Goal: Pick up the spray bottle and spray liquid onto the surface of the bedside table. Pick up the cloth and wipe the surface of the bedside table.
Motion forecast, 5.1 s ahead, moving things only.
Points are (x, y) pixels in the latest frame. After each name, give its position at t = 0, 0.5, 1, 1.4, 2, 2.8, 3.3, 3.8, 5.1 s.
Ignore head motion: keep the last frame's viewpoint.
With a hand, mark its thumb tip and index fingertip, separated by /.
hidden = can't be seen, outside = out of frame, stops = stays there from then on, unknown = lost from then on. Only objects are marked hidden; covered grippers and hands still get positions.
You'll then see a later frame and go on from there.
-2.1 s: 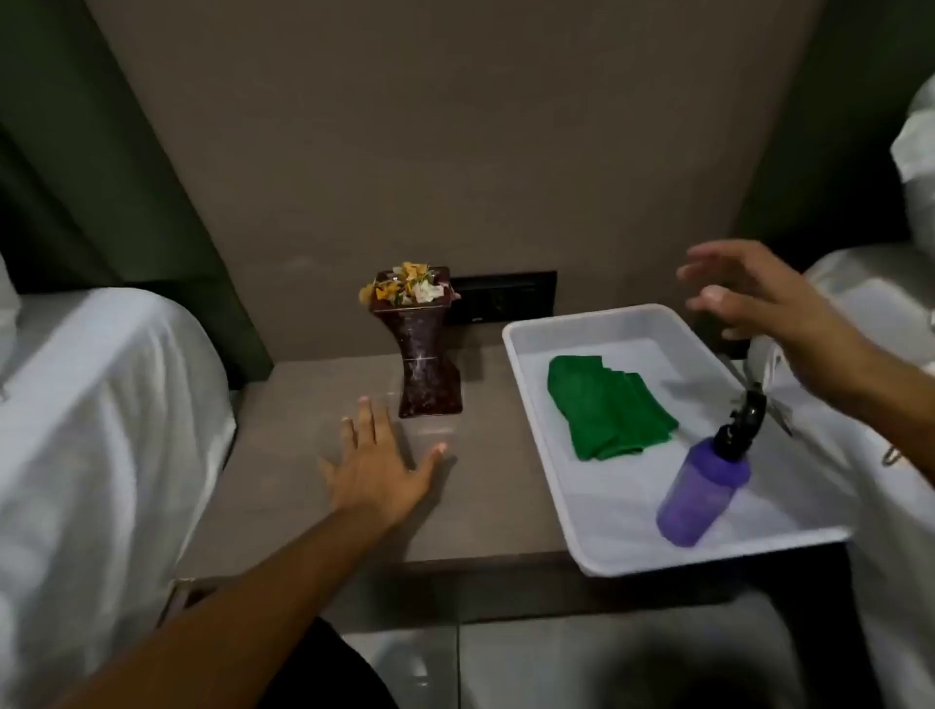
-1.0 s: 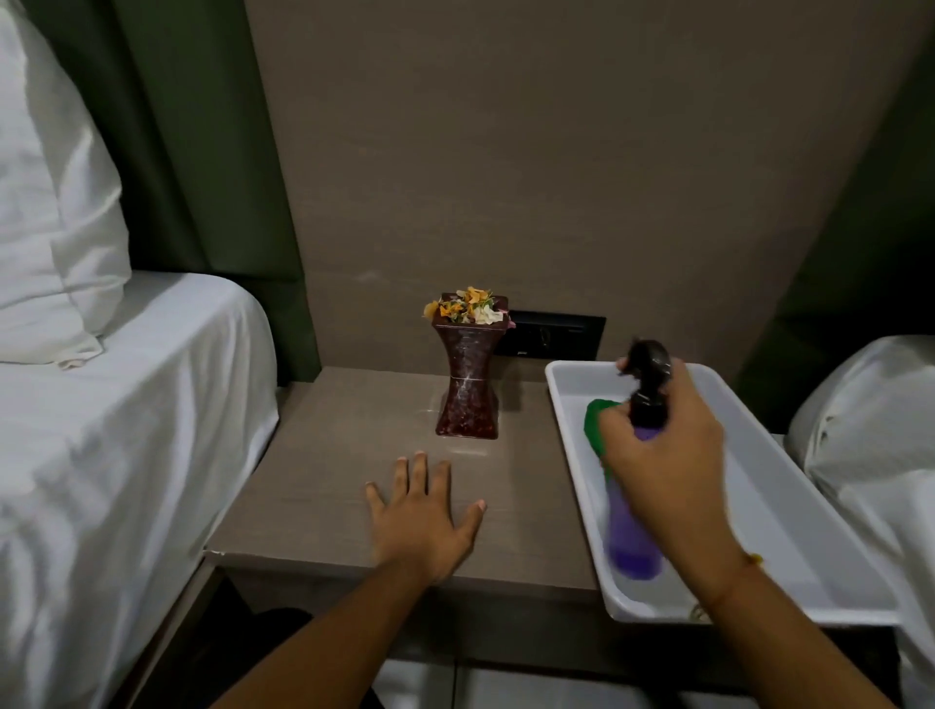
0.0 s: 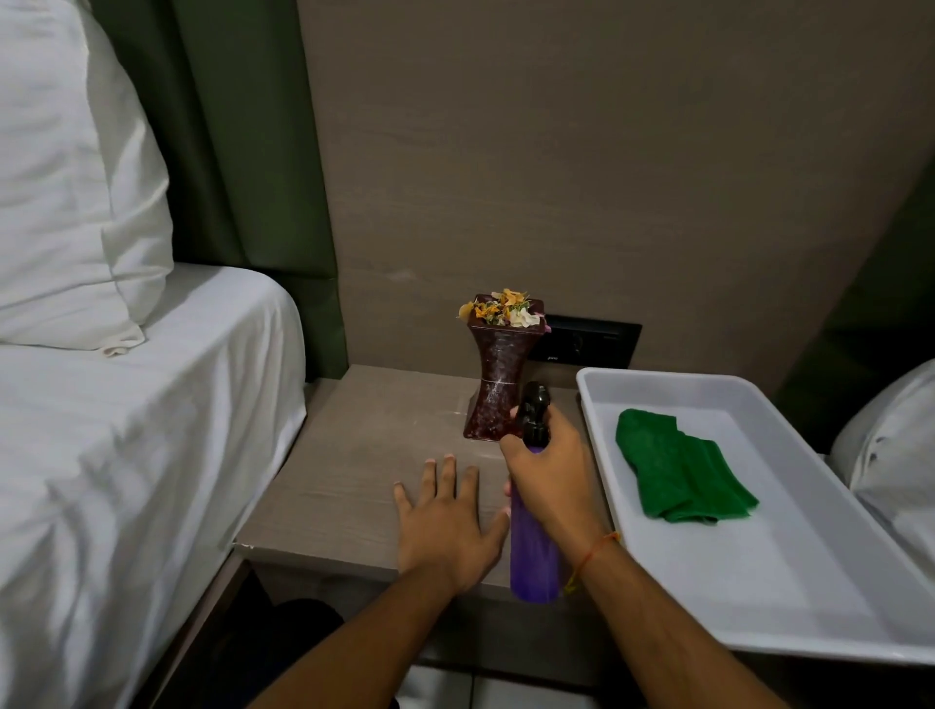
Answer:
purple spray bottle: (529, 519) (533, 526) (538, 544) (542, 505) (547, 546) (791, 555) (815, 542) (807, 540) (807, 540)
green cloth: (681, 469) (681, 469) (681, 469) (681, 469) (681, 469) (681, 469) (681, 469) (681, 469) (561, 336)
left hand: (507, 506)/(473, 460) (507, 504)/(472, 459) (508, 503)/(474, 459) (510, 505)/(474, 459) (509, 503)/(473, 459) (480, 378)/(467, 384) (551, 350)/(550, 298) (545, 339)/(538, 303) (540, 320)/(541, 307)
right hand: (507, 434)/(508, 424) (511, 437)/(512, 441) (519, 454)/(518, 460) (529, 412)/(527, 409) (532, 454)/(535, 468) (784, 484)/(780, 467) (825, 497)/(820, 462) (706, 399)/(690, 398) (525, 386)/(519, 354)

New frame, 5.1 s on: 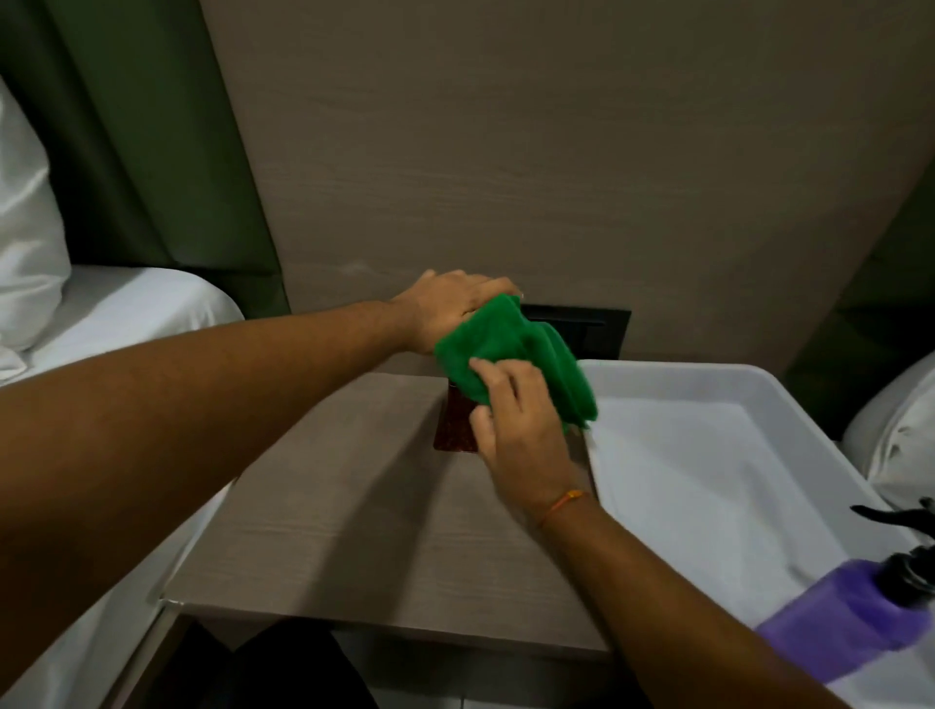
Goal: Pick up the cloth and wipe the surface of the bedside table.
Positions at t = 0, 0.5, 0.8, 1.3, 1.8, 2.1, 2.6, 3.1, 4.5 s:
green cloth: (519, 351) (464, 383) (457, 473) (501, 468) (493, 387) (485, 471) (472, 444) (474, 354) (511, 438)
right hand: (493, 397)/(484, 359) (443, 428)/(438, 410) (435, 461)/(429, 466) (530, 431)/(510, 414) (485, 396)/(502, 371) (486, 428)/(505, 408) (509, 420)/(515, 407) (449, 385)/(445, 365) (514, 400)/(490, 408)

